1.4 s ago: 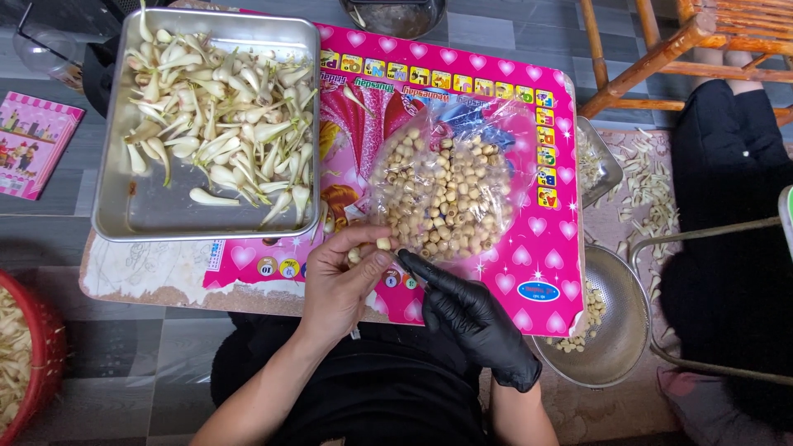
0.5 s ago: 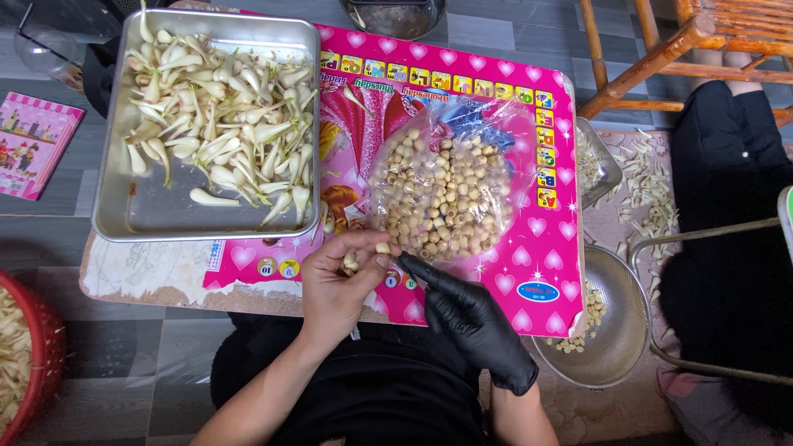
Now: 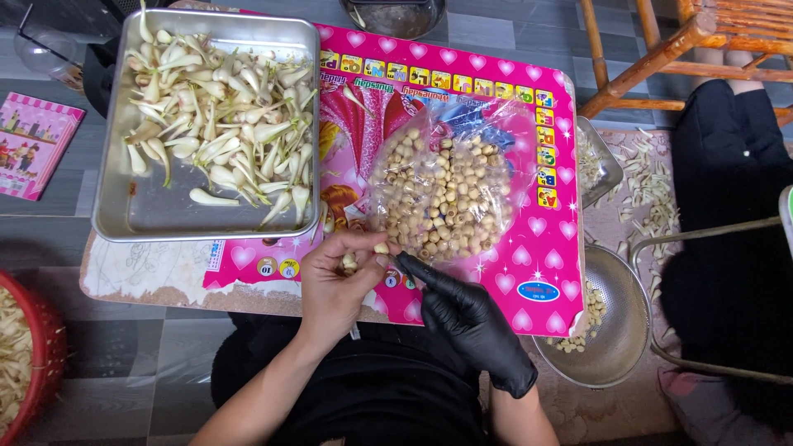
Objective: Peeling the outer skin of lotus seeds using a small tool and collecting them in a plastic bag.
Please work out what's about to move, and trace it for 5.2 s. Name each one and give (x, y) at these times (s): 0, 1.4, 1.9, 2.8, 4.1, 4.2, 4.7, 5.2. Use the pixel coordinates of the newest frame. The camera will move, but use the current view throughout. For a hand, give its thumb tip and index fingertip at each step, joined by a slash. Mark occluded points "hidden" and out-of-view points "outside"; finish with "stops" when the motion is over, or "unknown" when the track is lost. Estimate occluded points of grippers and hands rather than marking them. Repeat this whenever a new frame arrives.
small knife with yellow handle: (421, 286) (435, 297) (437, 299) (429, 288) (483, 266) (485, 261) (513, 251) (519, 274)
small handful of lotus seeds: (367, 254) (369, 264) (372, 251) (376, 246) (442, 292) hidden hidden hidden
left hand: (384, 265)/(385, 242) (398, 268)/(400, 246) (389, 251)/(390, 230) (374, 247)/(389, 228) (466, 270)/(471, 265) (607, 340)/(616, 337) (725, 379)/(700, 353) (429, 206)/(435, 189)
right hand: (425, 304)/(407, 265) (435, 289)/(413, 261) (437, 290)/(413, 262) (434, 287)/(410, 260) (499, 246)/(492, 210) (501, 244)/(494, 208) (524, 246)/(517, 205) (534, 253)/(528, 204)

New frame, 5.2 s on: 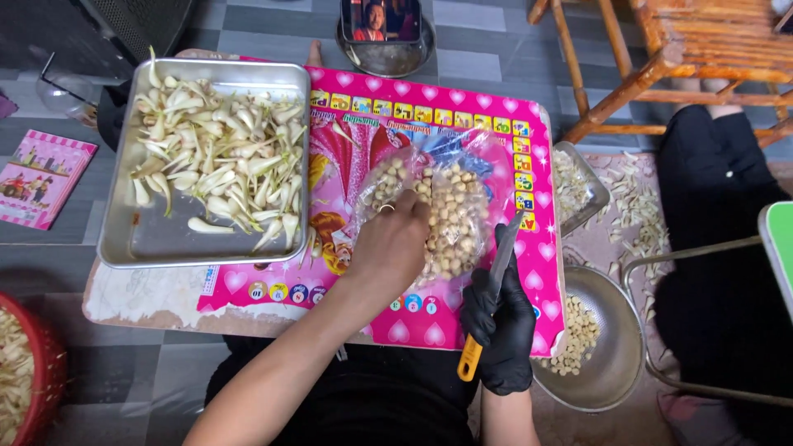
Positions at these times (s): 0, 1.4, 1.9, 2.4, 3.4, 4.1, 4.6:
small knife with yellow handle: (492, 295) (432, 336) (410, 314) (407, 308) (411, 302) (423, 306) (414, 302)
pale lotus seed: hidden (392, 263) (389, 273) (389, 273) (390, 277) (390, 270) (377, 255)
left hand: (409, 231)/(414, 215) (390, 272)/(395, 255) (385, 280)/(393, 267) (385, 280)/(394, 267) (390, 283)/(394, 269) (387, 275)/(397, 259) (375, 258)/(390, 246)
right hand: (504, 275)/(500, 229) (427, 324)/(409, 286) (413, 327)/(397, 283) (413, 323)/(397, 280) (418, 318)/(402, 288) (429, 303)/(410, 269) (416, 315)/(397, 274)

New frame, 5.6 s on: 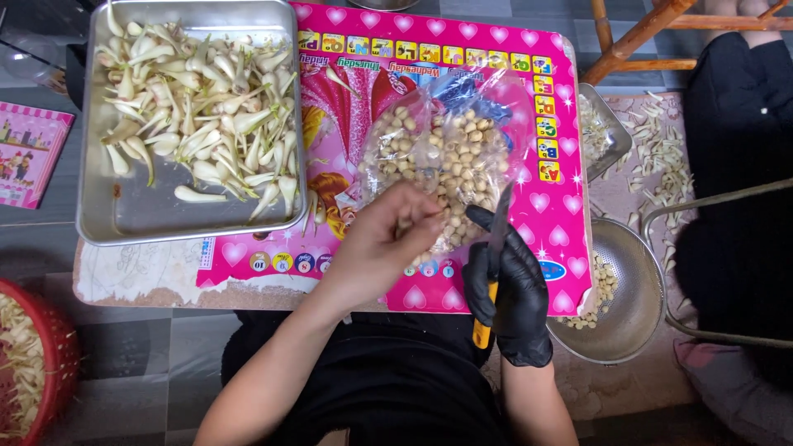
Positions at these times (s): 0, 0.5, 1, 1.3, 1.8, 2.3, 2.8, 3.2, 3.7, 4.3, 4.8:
small knife with yellow handle: (493, 266) (416, 273) (419, 274) (419, 273) (418, 275) (421, 273) (434, 282) (424, 274) (493, 251) (489, 211) (470, 176)
pale lotus seed: hidden (397, 241) (401, 248) (398, 246) (398, 252) (398, 250) (398, 246) (389, 263) hidden hidden hidden
pale lotus seed: hidden hidden hidden hidden hidden hidden hidden hidden hidden (456, 162) (450, 139)
left hand: (438, 226)/(439, 213) (398, 251)/(399, 228) (402, 256)/(400, 240) (401, 253)/(399, 238) (401, 260)/(398, 240) (399, 260)/(393, 243) (399, 253)/(398, 225) (389, 250)/(415, 219) (427, 201)/(427, 206) (455, 181)/(454, 163) (457, 153)/(447, 133)
right hand: (508, 250)/(474, 207) (423, 295)/(407, 250) (430, 293)/(412, 243) (428, 294)/(410, 243) (431, 291)/(409, 255) (434, 286)/(410, 253) (439, 272)/(412, 236) (433, 290)/(415, 240) (509, 238)/(479, 200) (491, 201)/(464, 174) (475, 184)/(456, 156)

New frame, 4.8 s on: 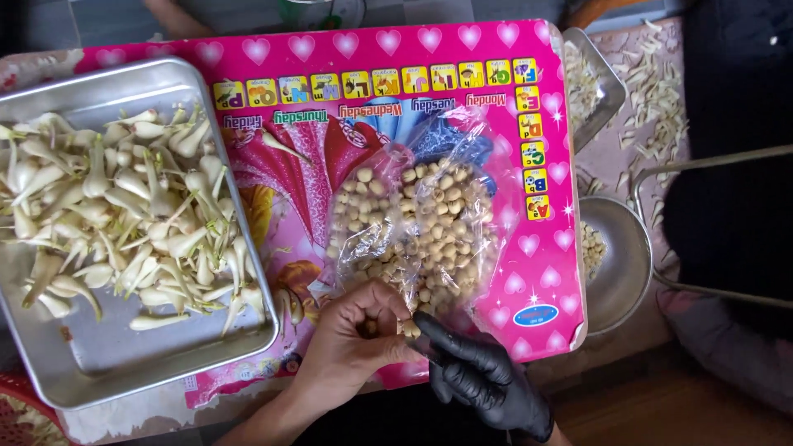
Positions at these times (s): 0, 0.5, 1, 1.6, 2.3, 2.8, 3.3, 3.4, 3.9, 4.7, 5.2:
small knife with yellow handle: (436, 358) (435, 327) (435, 323) (419, 416) outside outside outside outside outside outside outside
pale lotus seed: (410, 328) (410, 300) (397, 296) (397, 395) outside outside outside outside outside outside outside
left hand: (419, 351)/(406, 318) (414, 311)/(413, 297) (398, 322)/(396, 293) (386, 418)/(398, 393) outside outside outside outside outside outside outside
right hand: (442, 373)/(420, 321) (441, 339)/(417, 300) (444, 328)/(409, 298) (428, 443)/(414, 376) outside/(406, 434) outside outside outside outside outside outside

